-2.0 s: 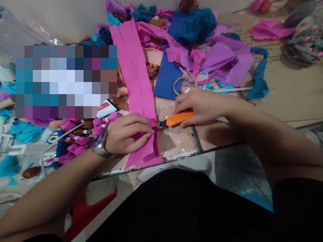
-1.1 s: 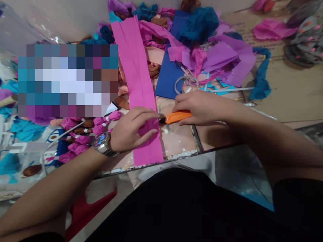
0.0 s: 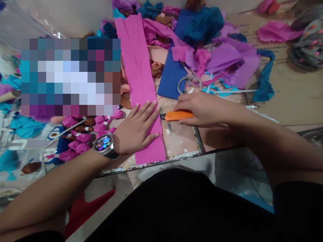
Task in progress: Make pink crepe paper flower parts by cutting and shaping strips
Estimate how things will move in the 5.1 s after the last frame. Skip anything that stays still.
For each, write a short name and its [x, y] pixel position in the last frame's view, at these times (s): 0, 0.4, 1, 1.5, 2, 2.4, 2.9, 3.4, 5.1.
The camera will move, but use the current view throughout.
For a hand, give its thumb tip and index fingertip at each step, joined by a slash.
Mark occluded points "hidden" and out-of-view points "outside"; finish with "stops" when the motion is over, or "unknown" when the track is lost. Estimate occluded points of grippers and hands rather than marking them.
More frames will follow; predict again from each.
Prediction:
orange utility knife: [179, 116] [179, 115] [179, 116] [180, 115] [181, 113] [183, 113] [185, 106] [206, 73] hidden
right hand: [179, 121]/[175, 116] [178, 121]/[174, 116] [179, 121]/[175, 116] [179, 121]/[177, 116] [180, 119]/[179, 114] [182, 119]/[180, 114] [184, 112]/[182, 107] [198, 76]/[205, 75] [193, 85]/[193, 87]

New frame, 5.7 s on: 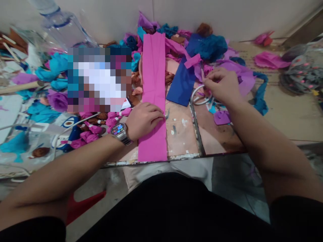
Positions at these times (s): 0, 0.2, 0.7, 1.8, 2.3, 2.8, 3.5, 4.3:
pink crepe paper strip: [154, 96] [154, 96] [155, 95] [166, 113] [166, 114] [168, 111] [170, 109] [177, 107]
pink-handled thread snips: [203, 74] [210, 69] [209, 74] [198, 82] [182, 108] [182, 104] [183, 100] [195, 98]
left hand: [163, 117]/[164, 118] [163, 117]/[164, 117] [159, 115]/[161, 114] [168, 139]/[172, 140] [171, 141]/[176, 140] [169, 137]/[174, 135] [170, 140]/[179, 126] [165, 123]/[173, 112]
right hand: [204, 80]/[206, 85] [209, 70]/[212, 77] [206, 73]/[209, 78] [186, 95]/[194, 93] [182, 115]/[164, 108] [186, 111]/[169, 103] [187, 107]/[170, 98] [189, 105]/[180, 105]

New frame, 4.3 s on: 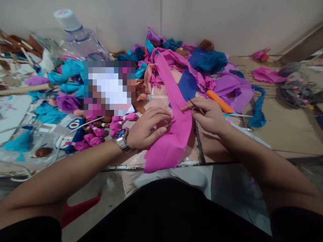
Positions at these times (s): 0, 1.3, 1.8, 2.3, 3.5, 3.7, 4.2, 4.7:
pink crepe paper strip: [180, 114] [204, 124] [193, 119] [187, 102] [163, 83] [163, 83] [162, 89] [163, 89]
pink-handled thread snips: [197, 108] [230, 94] [214, 106] [229, 75] [186, 43] [182, 56] [178, 71] [174, 73]
left hand: [167, 130]/[176, 120] [159, 116]/[157, 107] [145, 103]/[145, 99] [140, 100]/[139, 99] [156, 124]/[163, 119] [158, 125]/[165, 121] [162, 121]/[166, 114] [158, 115]/[157, 105]
right hand: [191, 113]/[182, 113] [223, 110]/[224, 108] [210, 123]/[204, 105] [223, 87]/[222, 81] [182, 53]/[179, 55] [179, 65]/[180, 64] [169, 83]/[172, 71] [165, 85]/[163, 76]

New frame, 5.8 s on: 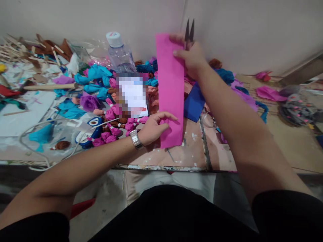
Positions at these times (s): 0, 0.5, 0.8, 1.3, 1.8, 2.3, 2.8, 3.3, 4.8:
pink crepe paper strip: [172, 91] [166, 73] [166, 80] [168, 78] [170, 77] [171, 77] [173, 79] [174, 79] [174, 81]
pink-handled thread snips: [189, 39] [175, 42] [178, 51] [192, 125] [189, 141] [184, 154] [183, 152] [185, 150] [184, 142]
left hand: [169, 127]/[177, 121] [172, 121]/[169, 114] [170, 124]/[171, 113] [175, 125]/[170, 110] [174, 121]/[171, 111] [173, 121]/[167, 113] [176, 122]/[169, 115] [177, 122]/[169, 115] [177, 125]/[173, 117]
right hand: [174, 58]/[170, 37] [168, 58]/[166, 38] [173, 62]/[171, 51] [193, 108]/[186, 120] [192, 132]/[183, 138] [187, 144]/[177, 148] [186, 142]/[171, 146] [187, 139]/[172, 143] [183, 133]/[173, 140]

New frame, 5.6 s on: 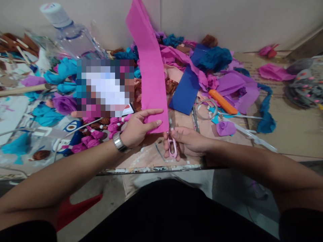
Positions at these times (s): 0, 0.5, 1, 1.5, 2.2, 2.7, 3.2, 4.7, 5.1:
pink crepe paper strip: [152, 69] [153, 69] [154, 70] [155, 70] [156, 69] [157, 70] [159, 72] hidden hidden
pink-handled thread snips: [172, 141] [173, 141] [174, 138] [173, 136] [174, 133] [173, 134] [174, 131] [175, 127] [175, 125]
right hand: [170, 132]/[167, 138] [172, 132]/[168, 139] [171, 126]/[168, 134] [171, 126]/[168, 135] [170, 122]/[169, 132] [170, 124]/[168, 132] [172, 121]/[167, 129] [171, 117]/[170, 124] [173, 113]/[169, 121]

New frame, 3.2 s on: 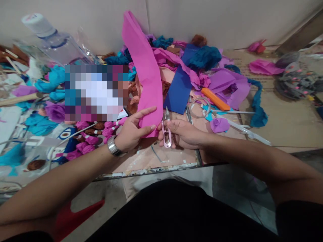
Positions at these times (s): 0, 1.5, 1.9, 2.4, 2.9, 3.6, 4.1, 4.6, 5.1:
pink crepe paper strip: [148, 74] hidden hidden hidden [156, 82] [155, 83] [153, 89] stops
pink-handled thread snips: [167, 131] [168, 128] [169, 125] [169, 124] [170, 122] [170, 123] [169, 125] stops
right hand: [164, 121]/[161, 130] [164, 117]/[163, 125] [166, 114]/[162, 121] [166, 112]/[162, 119] [166, 111]/[165, 118] [167, 111]/[161, 119] [166, 114]/[159, 122] [166, 115]/[163, 122] [166, 115]/[164, 123]

